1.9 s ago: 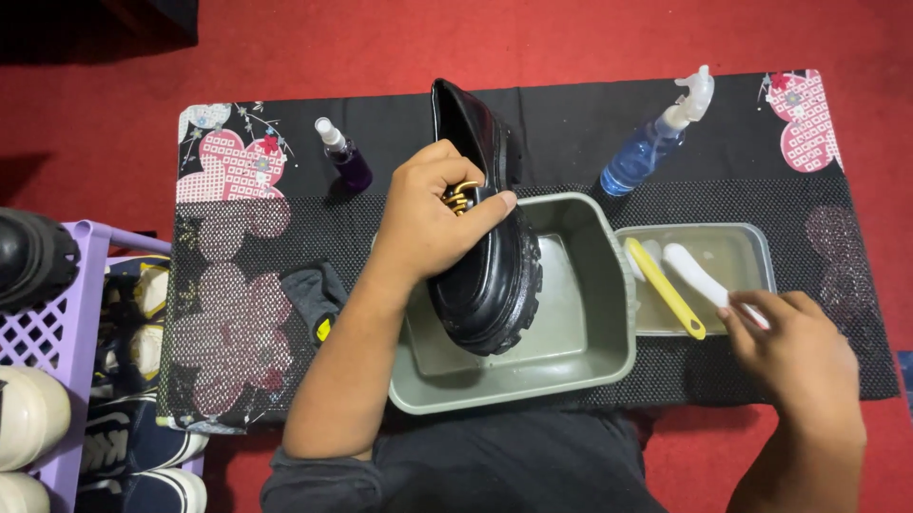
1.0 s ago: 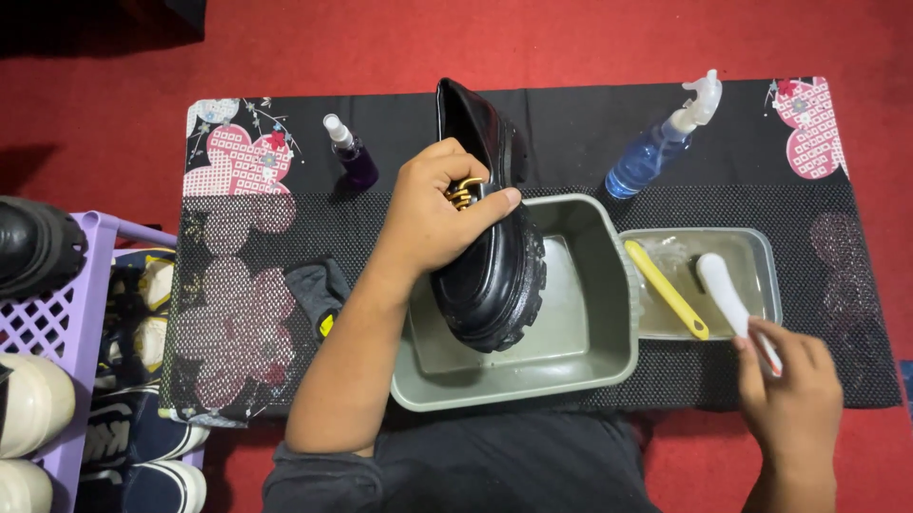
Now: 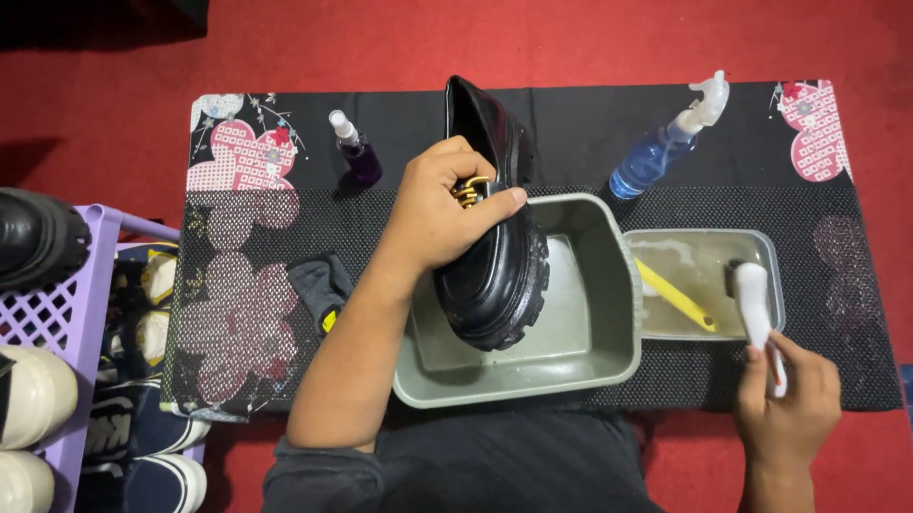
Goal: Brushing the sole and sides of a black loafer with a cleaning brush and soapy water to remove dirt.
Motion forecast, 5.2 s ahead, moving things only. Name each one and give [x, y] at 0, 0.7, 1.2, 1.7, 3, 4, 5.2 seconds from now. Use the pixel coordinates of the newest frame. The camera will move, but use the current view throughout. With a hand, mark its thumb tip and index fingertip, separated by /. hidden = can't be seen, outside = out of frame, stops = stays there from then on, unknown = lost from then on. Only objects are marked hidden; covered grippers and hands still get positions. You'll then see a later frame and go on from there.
black loafer with gold chain: [492, 224] [494, 225] [488, 224] [486, 225] [490, 229] [484, 228] [473, 233]
white cleaning brush: [759, 325] [664, 324] [594, 316] [600, 264] [608, 280] [588, 313] [597, 212]
left hand: [521, 195]/[492, 198] [522, 197]/[491, 203] [515, 194]/[482, 200] [507, 198]/[475, 203] [519, 214]/[486, 217] [507, 211]/[475, 210] [496, 232]/[474, 226]
right hand: [760, 346]/[775, 338] [678, 345]/[686, 330] [619, 337]/[619, 313] [622, 281]/[620, 264] [639, 303]/[634, 279] [616, 331]/[607, 306] [616, 230]/[613, 213]

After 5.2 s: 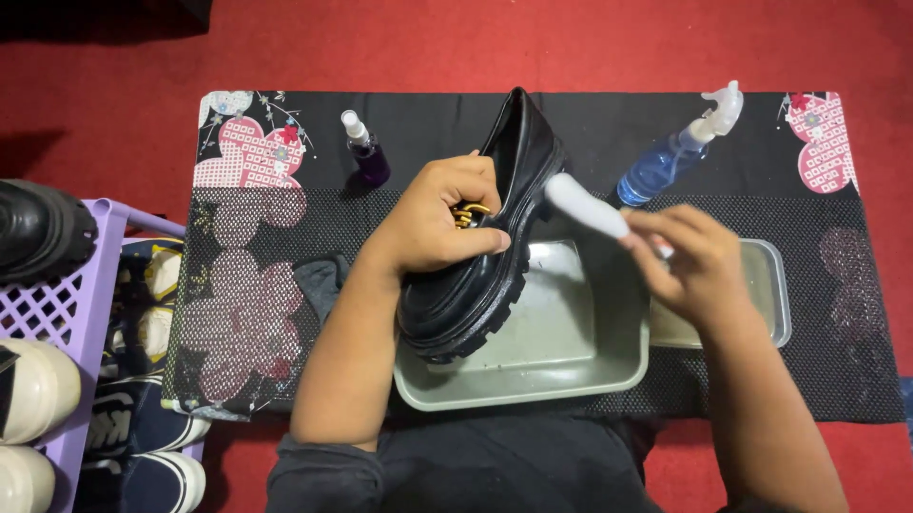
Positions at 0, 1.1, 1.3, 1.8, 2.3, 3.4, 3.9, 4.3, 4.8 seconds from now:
white cleaning brush: [605, 219] [587, 237] [587, 248] [586, 244] [590, 242] [590, 261] [562, 356] [588, 301] [616, 298]
left hand: [505, 238]/[483, 231] [508, 235]/[479, 223] [508, 237]/[482, 224] [503, 230]/[486, 223] [513, 237]/[483, 224] [515, 239]/[490, 232] [514, 229]/[485, 222] [516, 217]/[482, 217] [516, 202]/[481, 209]
right hand: [624, 238]/[621, 221] [611, 261]/[610, 239] [613, 269]/[608, 249] [613, 270]/[601, 251] [616, 264]/[608, 244] [613, 281]/[601, 260] [593, 376]/[581, 350] [614, 325]/[610, 297] [642, 324]/[642, 297]

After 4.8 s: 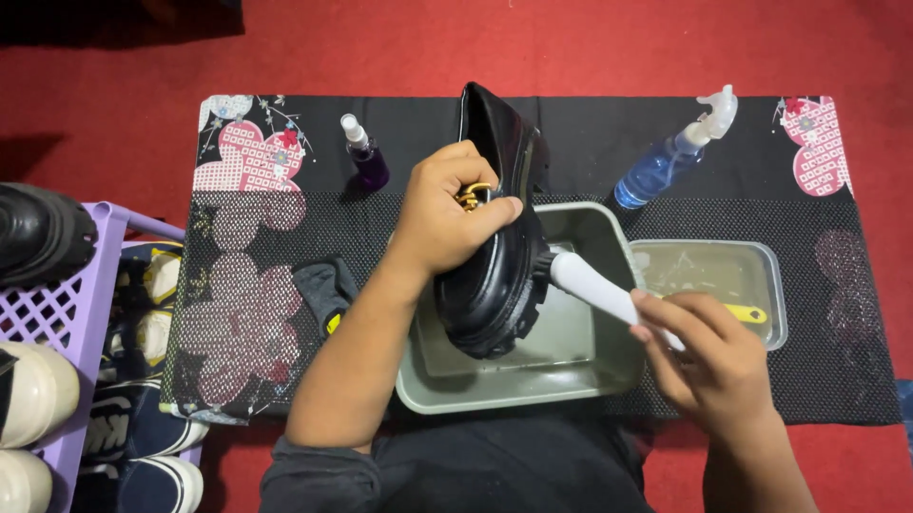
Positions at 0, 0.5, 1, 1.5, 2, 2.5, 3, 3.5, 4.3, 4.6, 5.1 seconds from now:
black loafer with gold chain: [494, 232] [502, 233] [502, 232] [502, 234] [500, 233] [506, 226] [528, 213] [527, 224] stops
white cleaning brush: [615, 299] [577, 373] [590, 354] [611, 307] [601, 329] [619, 335] [638, 319] [628, 314] [684, 336] [673, 327] [627, 332]
left hand: [515, 204]/[481, 211] [527, 205]/[491, 215] [531, 205]/[495, 215] [535, 215]/[500, 220] [529, 205]/[489, 213] [536, 184]/[502, 195] [570, 193]/[532, 136] [574, 201]/[548, 183] [544, 187]/[555, 181] [540, 190]/[552, 183] [540, 184]/[548, 185]
right hand: [641, 325]/[641, 298] [613, 389]/[607, 363] [622, 370]/[619, 348] [636, 325]/[632, 301] [629, 350]/[624, 322] [634, 354]/[641, 330] [647, 346]/[659, 323] [636, 349]/[648, 324] [690, 358]/[716, 329] [692, 333]/[705, 316] [654, 336]/[659, 320]

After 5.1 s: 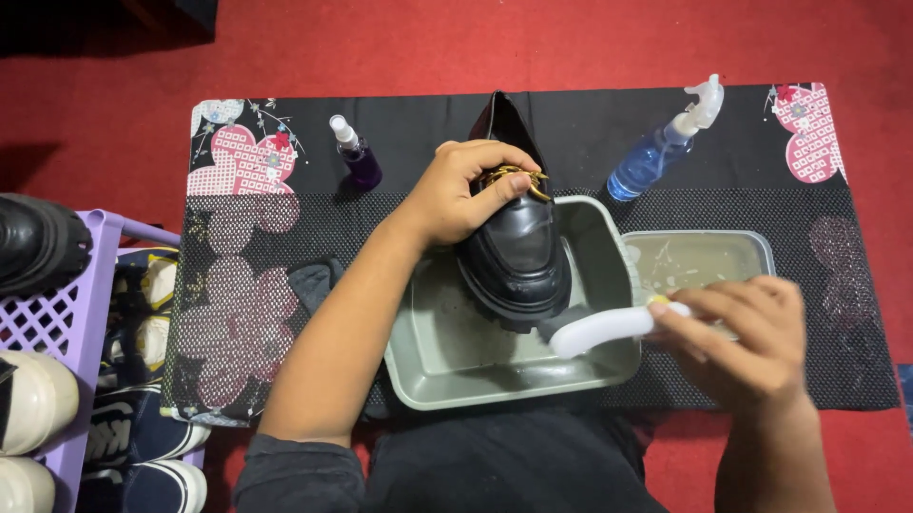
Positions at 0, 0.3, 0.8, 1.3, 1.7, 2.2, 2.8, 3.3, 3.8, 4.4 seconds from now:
white cleaning brush: [619, 323] [589, 342] [603, 333] [625, 328] [620, 323] [635, 313] [653, 312] [655, 330] [657, 331] [595, 330]
right hand: [647, 327]/[651, 311] [634, 328]/[622, 329] [661, 331]/[648, 326] [670, 328]/[672, 317] [654, 322]/[651, 303] [667, 304]/[664, 295] [685, 314]/[682, 300] [686, 339]/[690, 314] [694, 341]/[690, 314] [642, 327]/[638, 321]

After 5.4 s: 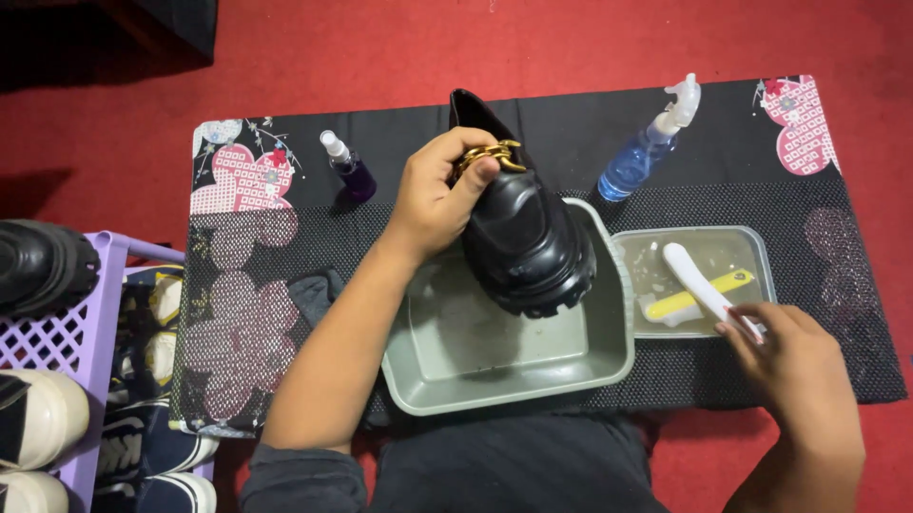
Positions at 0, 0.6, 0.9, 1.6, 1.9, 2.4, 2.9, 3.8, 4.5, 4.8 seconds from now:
black loafer with gold chain: [519, 214] [471, 281] [487, 282] [525, 247] [528, 248] [496, 248] stops
white cleaning brush: [710, 295] [743, 311] stops
blue trigger spray bottle: [643, 150] [643, 150] [643, 150] [643, 150] [643, 150] [643, 150] [643, 150] [631, 277] [588, 300] [592, 298]
left hand: [491, 162]/[499, 156] [419, 186]/[461, 199] [423, 223]/[468, 220] [515, 349]/[477, 196] [519, 326]/[480, 211] [500, 318]/[441, 204] [491, 324]/[446, 221] stops
right hand: [724, 332]/[737, 314] [593, 364]/[656, 290] [501, 352]/[619, 282] [509, 347]/[596, 201] [530, 348]/[551, 219] [566, 328]/[553, 303] [680, 157]/[789, 110] [614, 283]/[592, 242] [614, 315]/[579, 261] [614, 311]/[573, 256]

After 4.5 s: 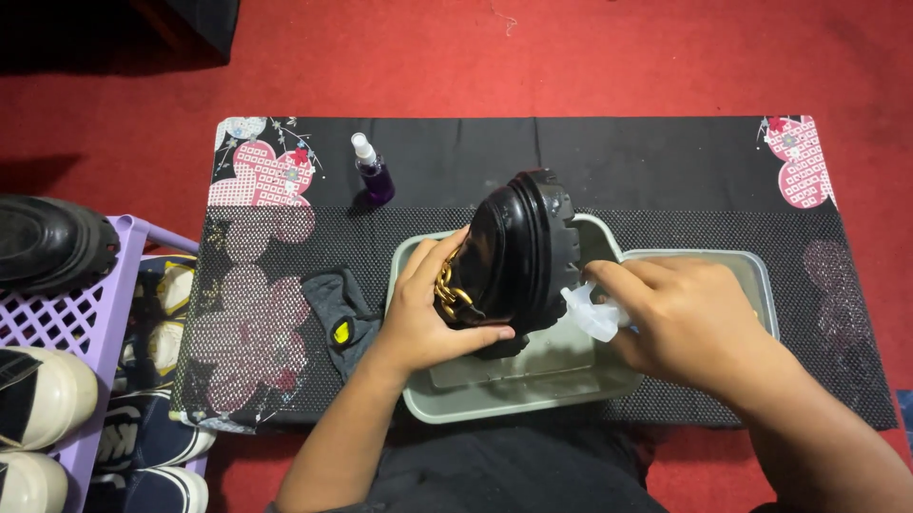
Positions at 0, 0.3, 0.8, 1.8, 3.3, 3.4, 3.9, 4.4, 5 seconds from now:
white cleaning brush: [751, 330] [751, 330] [751, 330] [751, 330] [724, 317] [730, 324] stops
blue trigger spray bottle: [605, 312] [609, 310] [681, 207] [659, 159] [649, 159] stops
right hand: [626, 329]/[596, 274] [627, 324]/[591, 270] [655, 183]/[667, 173] [622, 174]/[651, 128] [762, 358]/[767, 341] [764, 372]/[765, 339] [735, 374]/[754, 343] [736, 371]/[751, 344] [733, 380]/[746, 348]

